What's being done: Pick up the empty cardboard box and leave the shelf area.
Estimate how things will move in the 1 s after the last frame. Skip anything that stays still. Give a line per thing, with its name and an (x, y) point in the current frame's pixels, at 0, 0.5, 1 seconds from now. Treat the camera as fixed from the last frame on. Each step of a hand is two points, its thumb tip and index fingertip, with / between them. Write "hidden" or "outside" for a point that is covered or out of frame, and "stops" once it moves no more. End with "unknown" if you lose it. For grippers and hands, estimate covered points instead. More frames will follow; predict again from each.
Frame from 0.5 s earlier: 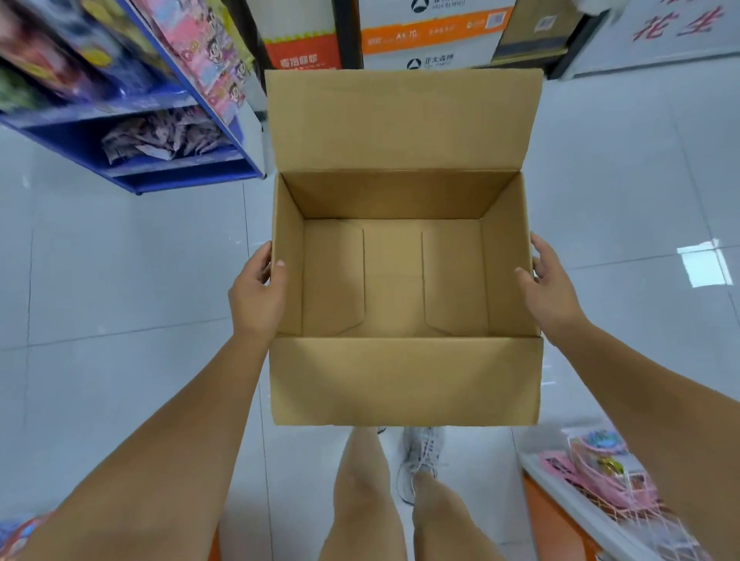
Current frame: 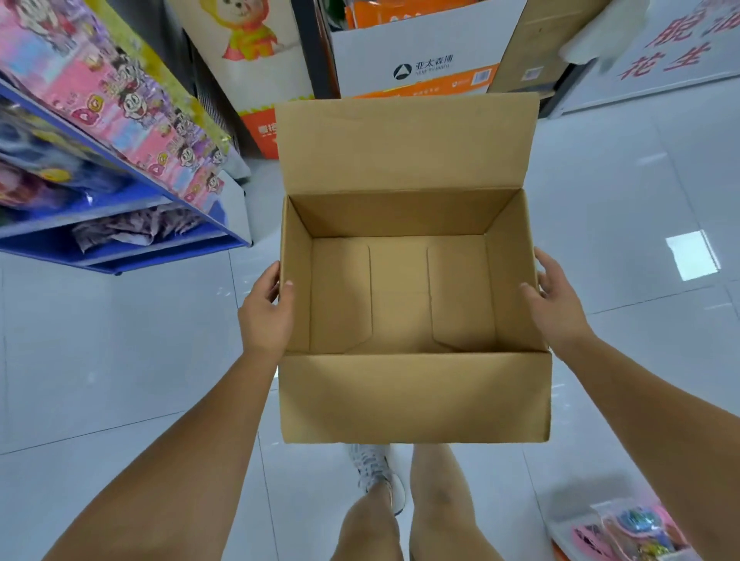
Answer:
empty open cardboard box: (412, 279) (355, 180) (326, 175)
left hand: (288, 281)/(281, 261) (254, 196)/(244, 184) (251, 196)/(244, 189)
right hand: (524, 284)/(530, 248) (448, 173)/(452, 146) (396, 166)/(396, 146)

